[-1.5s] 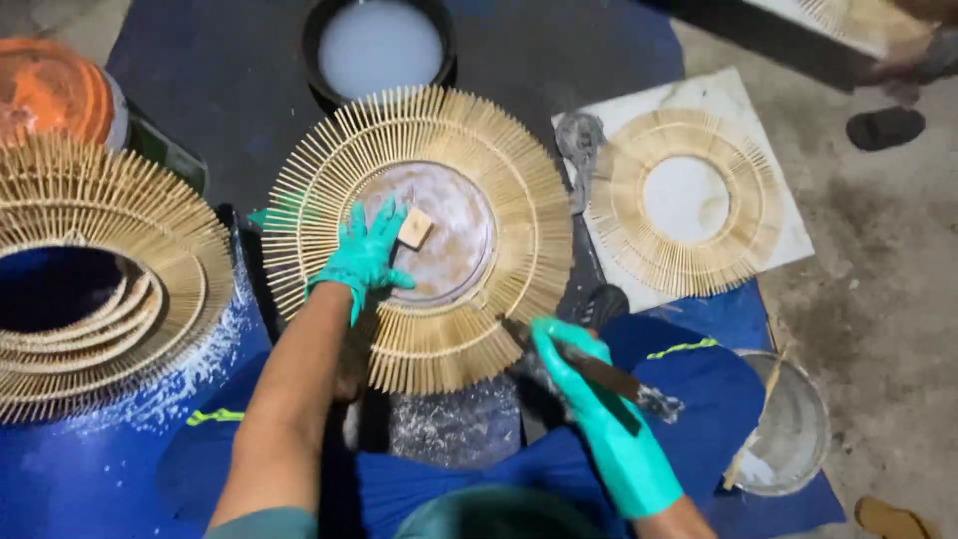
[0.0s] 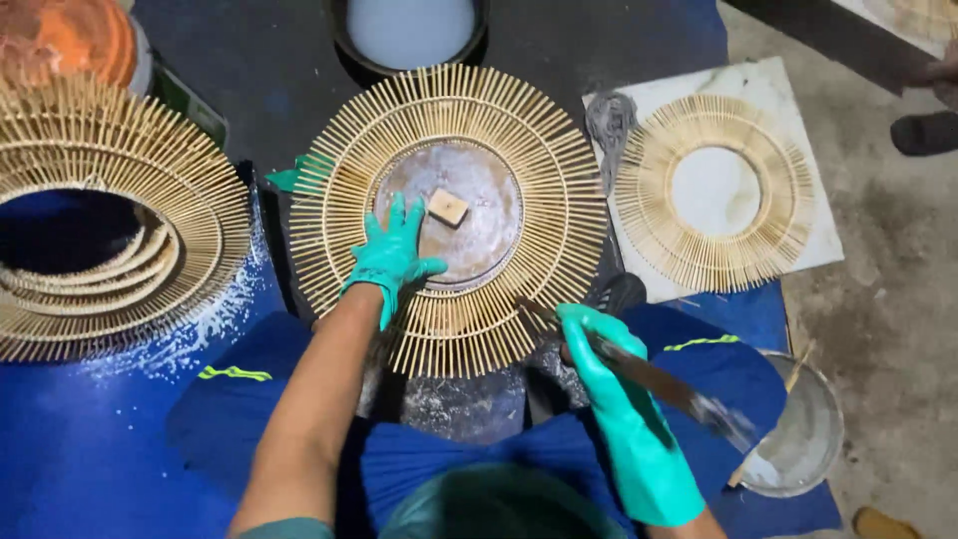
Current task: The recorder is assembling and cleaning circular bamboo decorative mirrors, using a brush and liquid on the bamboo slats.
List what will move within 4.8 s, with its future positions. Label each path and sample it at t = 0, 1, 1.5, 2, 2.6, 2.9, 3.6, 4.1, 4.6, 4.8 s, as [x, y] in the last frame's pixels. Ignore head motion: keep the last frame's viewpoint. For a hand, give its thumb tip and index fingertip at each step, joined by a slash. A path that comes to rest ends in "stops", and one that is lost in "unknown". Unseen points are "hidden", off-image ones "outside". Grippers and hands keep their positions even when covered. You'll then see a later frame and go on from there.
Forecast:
large bamboo sunburst frame: [448, 219] [440, 230] [436, 235] [432, 244] [425, 230] [421, 235] [419, 226] [425, 222] [432, 213] [433, 217]
long dark knife: [636, 371] [619, 383] [627, 378] [620, 380] [612, 362] [642, 299] [580, 352] stops
round turntable with wooden block: [448, 213] [440, 219] [438, 225] [434, 234] [426, 222] [423, 225] [419, 219] [426, 214] stops
left hand: [440, 271]/[416, 199] [435, 279]/[414, 202] [436, 286]/[414, 218] [436, 291]/[410, 219] [437, 289]/[400, 218] [434, 287]/[396, 220] [435, 278]/[395, 205] [444, 276]/[403, 210] [443, 266]/[409, 197] [446, 267]/[401, 206]
right hand: [564, 319]/[565, 304] [559, 346]/[557, 327] [569, 347]/[564, 326] [570, 347]/[568, 324] [571, 340]/[567, 324] [607, 300]/[589, 304] [574, 309]/[569, 295] [574, 312]/[574, 295] stops

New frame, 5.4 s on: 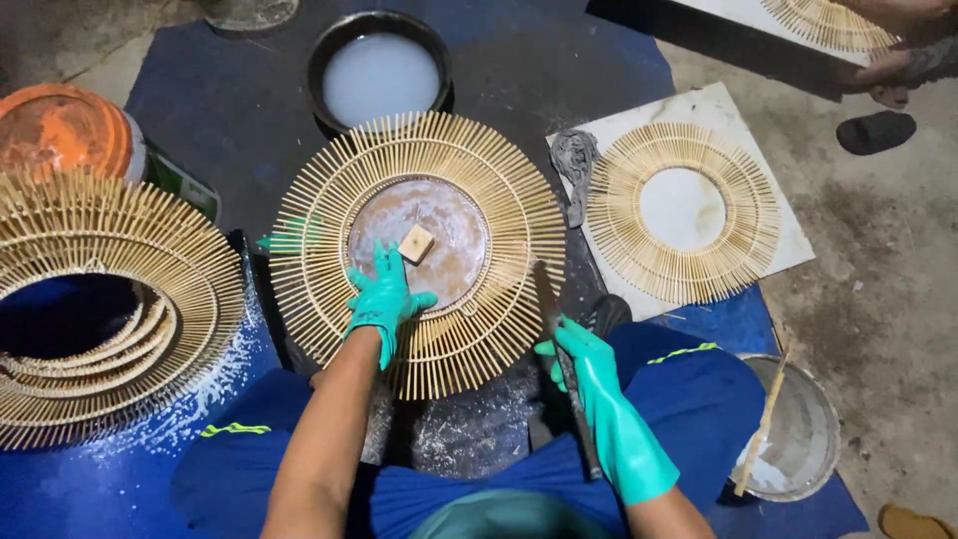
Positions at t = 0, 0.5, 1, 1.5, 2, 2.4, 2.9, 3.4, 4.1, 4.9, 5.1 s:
large bamboo sunburst frame: [418, 253] [423, 253] [409, 244] [419, 238] [436, 255] [434, 250] [434, 250] [428, 245] [419, 230] [420, 233] [422, 240]
long dark knife: [567, 368] [566, 363] [670, 356] [764, 443] [833, 266] [587, 235] [594, 229] [633, 212] [602, 211] [602, 218] [614, 211]
thin bamboo stick: [763, 422] [763, 422] [763, 422] [761, 393] [759, 226] [561, 257] [534, 249] [602, 222] [579, 228] [582, 233] [595, 227]
round turntable with wooden block: [418, 246] [421, 246] [411, 236] [424, 229] [434, 242] [432, 234] [432, 234] [426, 233] [423, 224] [424, 230] [424, 238]
left hand: [437, 303]/[391, 243] [440, 303]/[401, 249] [412, 296]/[395, 253] [421, 307]/[395, 274] [403, 310]/[389, 283] [465, 278]/[436, 248] [470, 251]/[477, 250] [452, 287]/[388, 245] [448, 281]/[390, 226] [450, 281]/[391, 226] [438, 291]/[392, 231]
right hand: [562, 332]/[556, 317] [562, 328]/[556, 319] [687, 320]/[667, 309] [754, 413]/[745, 420] [787, 274]/[793, 274] [577, 255]/[592, 253] [573, 250]/[574, 245] [606, 221]/[615, 228] [587, 228]/[594, 232] [587, 234]/[600, 240] [595, 227]/[606, 229]

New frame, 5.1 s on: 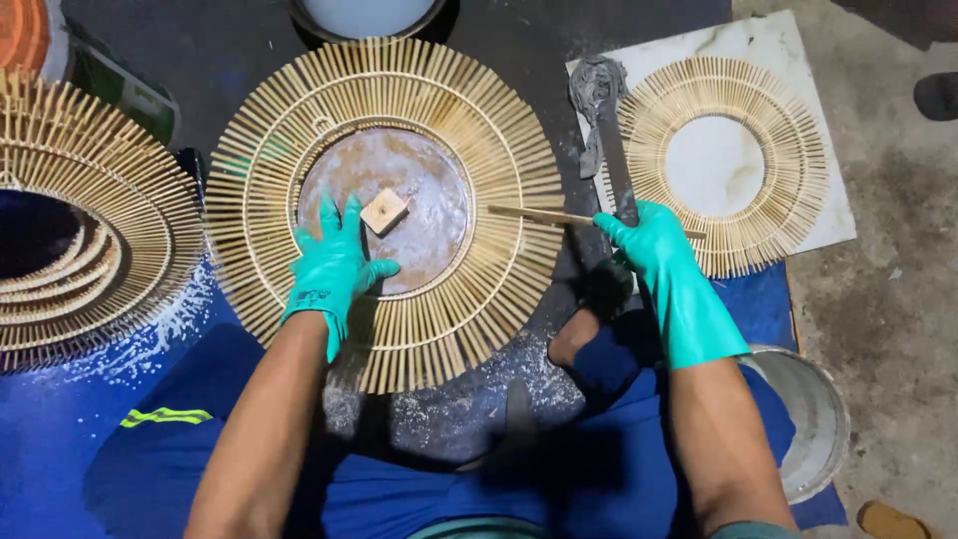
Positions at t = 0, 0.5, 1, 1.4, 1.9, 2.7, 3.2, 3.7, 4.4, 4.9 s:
long dark knife: [623, 202] [599, 210] [663, 238] [682, 303] [631, 288] [630, 201] [624, 197] [616, 193] [619, 182] [637, 174]
thin bamboo stick: [594, 222] [574, 228] [537, 274] [504, 274] [516, 292] [594, 224] [585, 233] [581, 222] stops
round turntable with wooden block: [385, 211] [376, 210] [375, 198] [374, 205] [375, 206] [382, 210] [382, 204] [383, 198] stops
left hand: [398, 274]/[349, 196] [406, 269]/[345, 193] [403, 259]/[344, 190] [401, 258]/[343, 188] [403, 259]/[346, 190] [406, 258]/[351, 183] [399, 256]/[355, 172] [413, 251]/[352, 174] [415, 252]/[364, 175] [409, 254]/[363, 176]
right hand: [595, 220]/[609, 221] [578, 225]/[591, 226] [590, 247]/[580, 241] [548, 266]/[541, 247] [536, 274]/[537, 266] [587, 218]/[615, 228] [581, 225]/[606, 242] [573, 216]/[599, 219] [579, 206]/[608, 215] [579, 210]/[603, 224]

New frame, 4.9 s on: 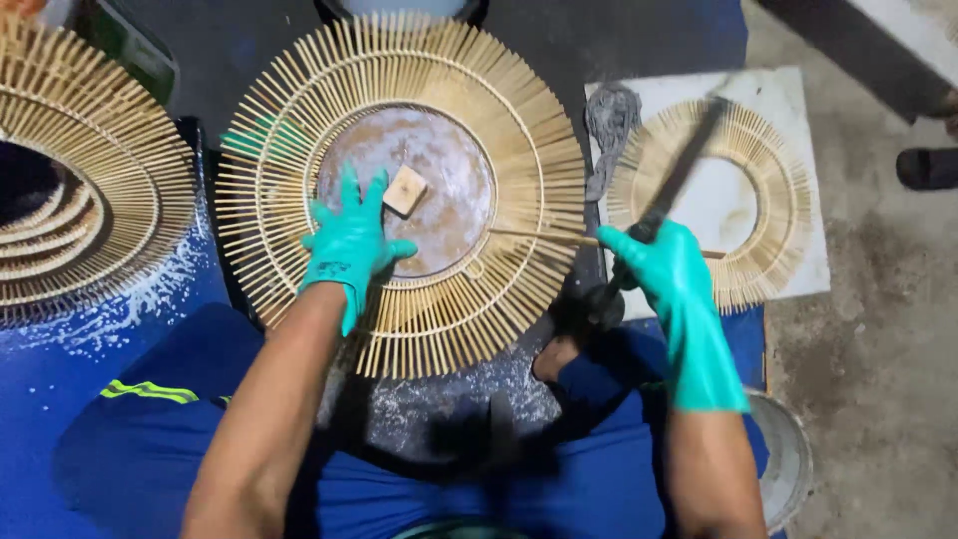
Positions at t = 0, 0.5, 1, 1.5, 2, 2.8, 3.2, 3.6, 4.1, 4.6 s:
large bamboo sunburst frame: [401, 193] [396, 194] [386, 206] [390, 231] [396, 222] [398, 216] [401, 213] [405, 224] [403, 225] [397, 227]
long dark knife: [659, 210] [652, 280] [654, 325] [634, 389] [623, 379] [624, 270] [630, 315] [676, 289] [628, 269] [636, 301]
thin bamboo stick: [602, 243] [527, 295] [502, 313] [502, 347] [509, 354] [586, 284] [532, 307] [564, 289] [594, 272] [585, 291]
round turntable with wooden block: [404, 192] [397, 191] [391, 201] [400, 221] [399, 208] [400, 207] [405, 203] [411, 211] [405, 217] [404, 216]
left hand: [416, 254]/[380, 167] [416, 251]/[367, 170] [404, 255]/[363, 175] [396, 261]/[372, 188] [398, 266]/[372, 188] [400, 283]/[376, 194] [395, 280]/[385, 189] [386, 275]/[381, 204] [403, 294]/[381, 209] [405, 292]/[377, 209]
right hand: [597, 236]/[617, 252] [570, 280]/[579, 279] [546, 291]/[545, 288] [557, 335]/[552, 331] [544, 334]/[550, 330] [584, 277]/[609, 296] [561, 295]/[568, 293] [594, 283]/[596, 301] [590, 269]/[615, 285] [595, 297]/[603, 310]

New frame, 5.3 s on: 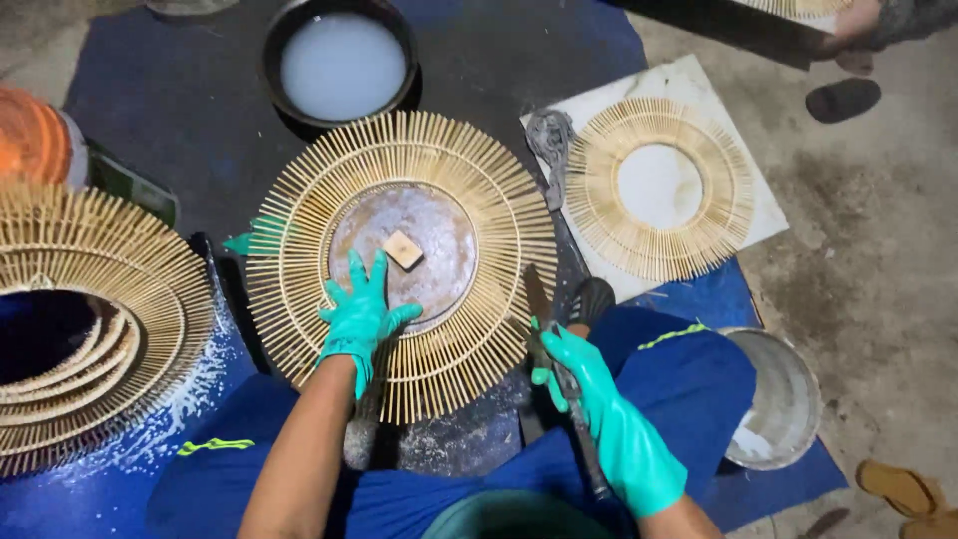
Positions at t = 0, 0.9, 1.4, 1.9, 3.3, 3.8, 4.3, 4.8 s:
large bamboo sunburst frame: [401, 264] [408, 267] [403, 271] [395, 258] [388, 255] [387, 245] stops
long dark knife: [566, 382] [558, 377] [622, 250] [582, 252] [577, 253] [571, 246] [572, 251] [568, 255]
thin bamboo stick: [531, 338] [567, 289] [589, 259] [563, 256] [562, 264] [557, 255] [559, 262] [557, 264]
round turntable with wooden block: [403, 253] [408, 258] [405, 260] [396, 255] [390, 255] [387, 245] stops
right hand: [548, 333]/[539, 351] [540, 332]/[526, 348] [588, 249]/[637, 217] [556, 251]/[588, 224] [556, 255]/[569, 252] [552, 246]/[567, 246] [553, 250]/[564, 254] [551, 255]/[563, 255]

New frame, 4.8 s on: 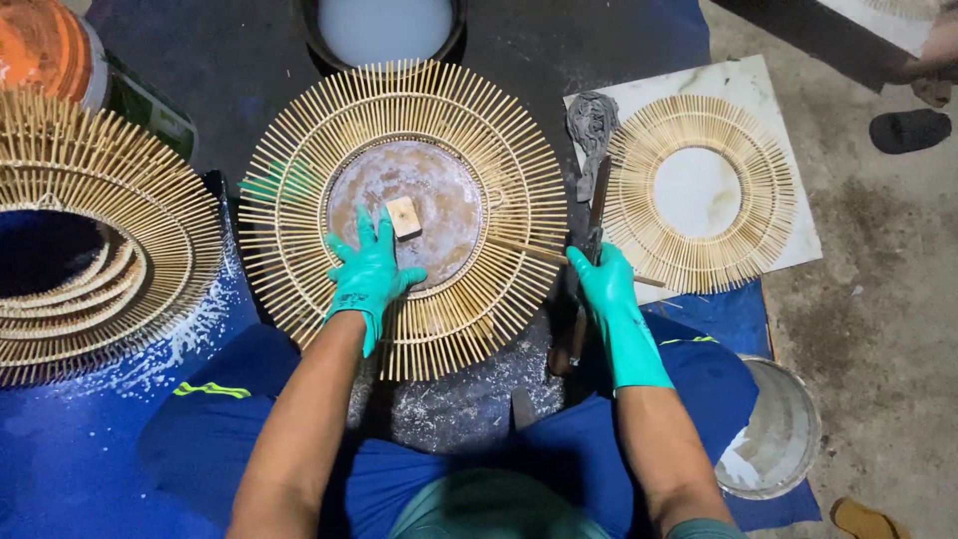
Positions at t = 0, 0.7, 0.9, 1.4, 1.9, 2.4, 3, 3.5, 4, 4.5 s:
large bamboo sunburst frame: [403, 219] [410, 211] [407, 210] [413, 223] [413, 221] [421, 225] [391, 220] [403, 216] [379, 164] [199, 47]
long dark knife: [590, 255] [619, 341] [629, 360] [632, 371] [642, 369] [632, 363] [877, 389] [732, 425] [951, 493] [646, 247]
thin bamboo stick: [576, 262] [534, 301] [537, 309] [570, 317] [565, 312] [567, 318] [649, 357] [692, 378] [744, 466] [744, 466]
round turntable with wooden block: [403, 217] [403, 212] [402, 210] [406, 219] [410, 217] [417, 221] [426, 222] [442, 257] stops
left hand: [426, 280]/[384, 210] [433, 270]/[390, 204] [429, 271]/[389, 201] [427, 275]/[391, 204] [433, 277]/[386, 211] [422, 280]/[394, 205] [452, 383]/[439, 307] [407, 358]/[433, 319] [238, 225]/[241, 186] outside
right hand: [571, 252]/[584, 254] [550, 301]/[546, 293] [551, 307]/[549, 294] [546, 322]/[544, 310] [564, 318]/[564, 305] [556, 322]/[557, 310] [821, 362]/[809, 373] [725, 401]/[708, 400] outside/[916, 416] [638, 225]/[608, 208]

